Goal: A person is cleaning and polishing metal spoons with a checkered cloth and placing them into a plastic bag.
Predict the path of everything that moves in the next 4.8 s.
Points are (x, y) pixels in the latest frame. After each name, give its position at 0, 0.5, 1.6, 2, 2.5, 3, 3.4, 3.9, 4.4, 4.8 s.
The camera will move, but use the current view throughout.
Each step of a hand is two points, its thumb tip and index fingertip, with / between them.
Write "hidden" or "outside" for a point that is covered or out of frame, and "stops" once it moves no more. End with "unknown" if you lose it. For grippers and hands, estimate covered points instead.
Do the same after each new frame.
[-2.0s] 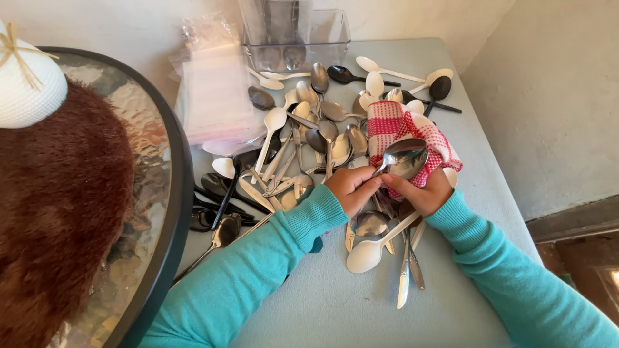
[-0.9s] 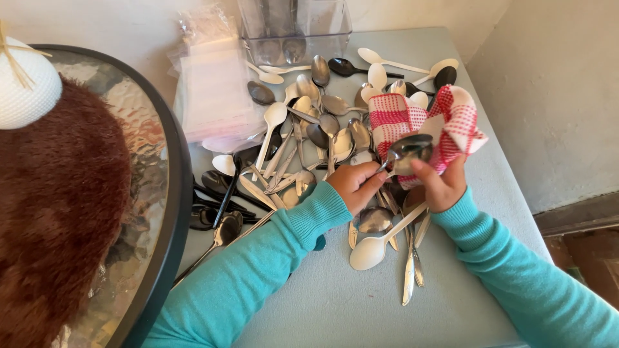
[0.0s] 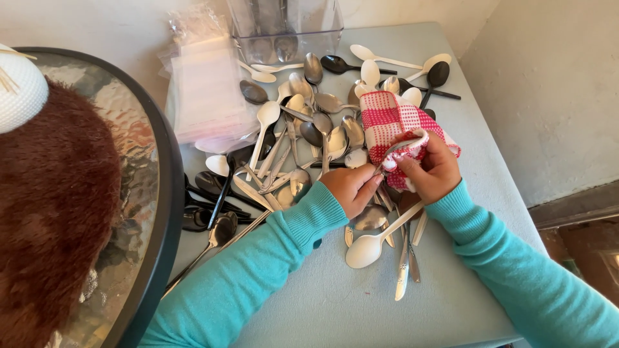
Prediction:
left hand: (380, 177)/(369, 186) (380, 180)/(369, 186) (379, 180)/(371, 188) (379, 180)/(370, 188) (379, 180)/(369, 189) (379, 183)/(370, 190) (378, 178)/(364, 190) (383, 182)/(374, 187) (374, 174)/(382, 173) (380, 183)/(380, 183)
right hand: (398, 158)/(405, 134) (405, 149)/(399, 152) (400, 144)/(398, 155) (406, 146)/(401, 163) (400, 148)/(396, 153) (422, 142)/(407, 150) (389, 165)/(406, 122) (420, 143)/(412, 143) (391, 166)/(395, 155) (425, 133)/(403, 155)

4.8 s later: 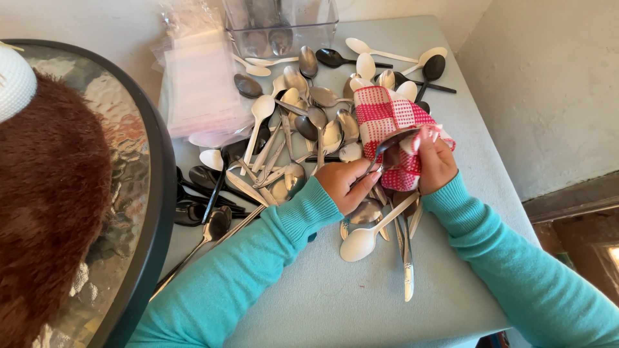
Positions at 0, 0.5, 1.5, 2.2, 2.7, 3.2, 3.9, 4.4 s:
pair of metal spoons: (386, 147) (387, 152) (354, 115) (363, 122) (362, 122) (359, 120) stops
red and white checkered cloth: (397, 130) (396, 132) (396, 118) (387, 124) (385, 122) stops
left hand: (375, 176)/(375, 176) (381, 176)/(371, 181) (356, 149)/(362, 157) (356, 151)/(365, 152) (363, 151)/(366, 159) (361, 150)/(362, 162) stops
right hand: (421, 126)/(399, 148) (418, 135)/(399, 154) (361, 120)/(361, 129) (394, 109)/(382, 124) (391, 105)/(376, 119) (376, 113)/(373, 128) (371, 119)/(368, 131) (371, 117)/(368, 132)

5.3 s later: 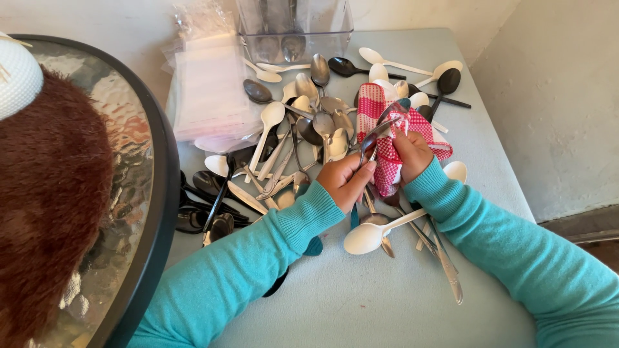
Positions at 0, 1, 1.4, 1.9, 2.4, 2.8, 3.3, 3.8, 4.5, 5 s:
right hand: (390, 125)/(383, 149) (381, 132)/(383, 109) (396, 128)/(385, 144) (378, 132)/(374, 132) (387, 129)/(377, 144) (374, 132)/(369, 140) (378, 130)/(368, 139) (389, 125)/(379, 133) (373, 138)/(369, 134) (397, 124)/(381, 136)

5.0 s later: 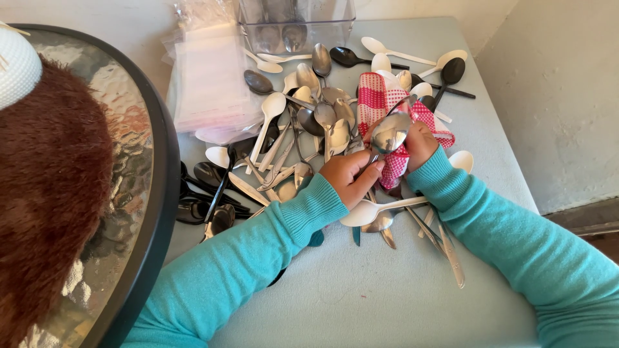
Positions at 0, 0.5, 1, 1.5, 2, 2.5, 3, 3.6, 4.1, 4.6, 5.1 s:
pair of metal spoons: (389, 132) (387, 130) (343, 107) (367, 117) (370, 137) (371, 138) (372, 139) (377, 137) (382, 134) (380, 116) (385, 123)
red and white checkered cloth: (397, 120) (397, 123) (394, 123) (398, 121) (390, 119) (390, 121) (392, 118) (389, 125) (394, 116) (397, 133) (401, 121)
left hand: (377, 165)/(369, 179) (376, 166)/(368, 180) (354, 137)/(362, 142) (367, 153)/(376, 146) (373, 165)/(372, 159) (370, 168)/(366, 170) (371, 167)/(377, 155) (371, 168)/(367, 173) (375, 168)/(380, 158) (367, 148)/(381, 154) (370, 152)/(380, 163)
right hand: (401, 116)/(384, 128) (384, 122)/(370, 132) (383, 134)/(385, 92) (413, 115)/(409, 90) (390, 121)/(390, 111) (362, 143)/(367, 117) (396, 112)/(397, 121) (363, 148)/(359, 129) (411, 102)/(400, 95) (431, 101)/(397, 99) (421, 117)/(437, 88)

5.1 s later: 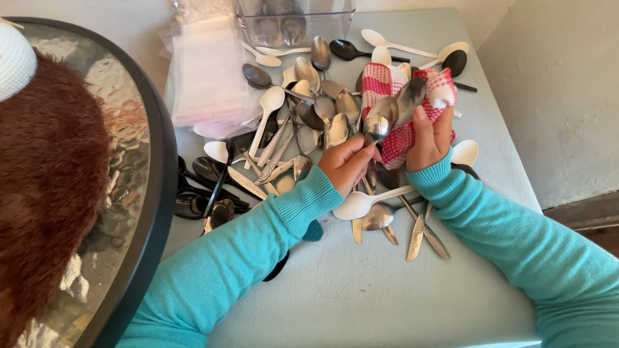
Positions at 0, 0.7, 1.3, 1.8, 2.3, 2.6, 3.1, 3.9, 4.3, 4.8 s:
pair of metal spoons: (385, 116) (372, 105) (375, 108) (373, 106) (371, 107) (371, 106) (372, 106) (379, 118) (375, 116) (357, 102)
left hand: (369, 145)/(379, 157) (359, 138)/(370, 151) (365, 142)/(375, 157) (364, 142)/(375, 157) (365, 140)/(366, 164) (364, 141)/(364, 163) (366, 141)/(368, 163) (375, 157)/(379, 157) (372, 154)/(380, 152) (358, 141)/(372, 132)
right hand: (421, 109)/(437, 80) (381, 126)/(378, 137) (391, 108)/(386, 115) (378, 122)/(381, 137) (376, 124)/(381, 141) (376, 126)/(382, 142) (378, 117)/(377, 134) (399, 102)/(390, 103) (394, 107)/(386, 110) (381, 108)/(400, 79)

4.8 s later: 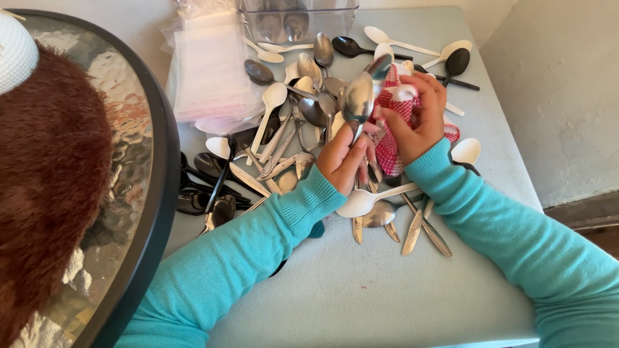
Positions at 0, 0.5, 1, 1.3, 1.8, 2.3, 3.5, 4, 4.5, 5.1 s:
pair of metal spoons: (361, 101) (331, 102) (362, 134) (352, 105) (367, 75) (360, 78) (398, 55) (396, 63) (366, 94) (365, 88)
clear plastic zip bag: hidden hidden hidden hidden (214, 54) (217, 55) (364, 93) (303, 57) (246, 40) (238, 46)
left hand: (361, 140)/(376, 130) (342, 132)/(356, 111) (369, 154)/(394, 125) (375, 145)/(372, 132) (261, 91)/(238, 66) (255, 83)/(236, 95) (355, 147)/(340, 103) (314, 95)/(307, 83) (257, 63)/(256, 67) (256, 66)/(251, 66)
right hand: (385, 107)/(403, 78) (364, 138)/(381, 99) (348, 182)/(349, 150) (351, 172)/(349, 167) (371, 132)/(359, 145) (370, 132)/(356, 137) (394, 104)/(378, 102) (394, 107)/(378, 99) (391, 128)/(376, 134) (390, 128)/(375, 134)

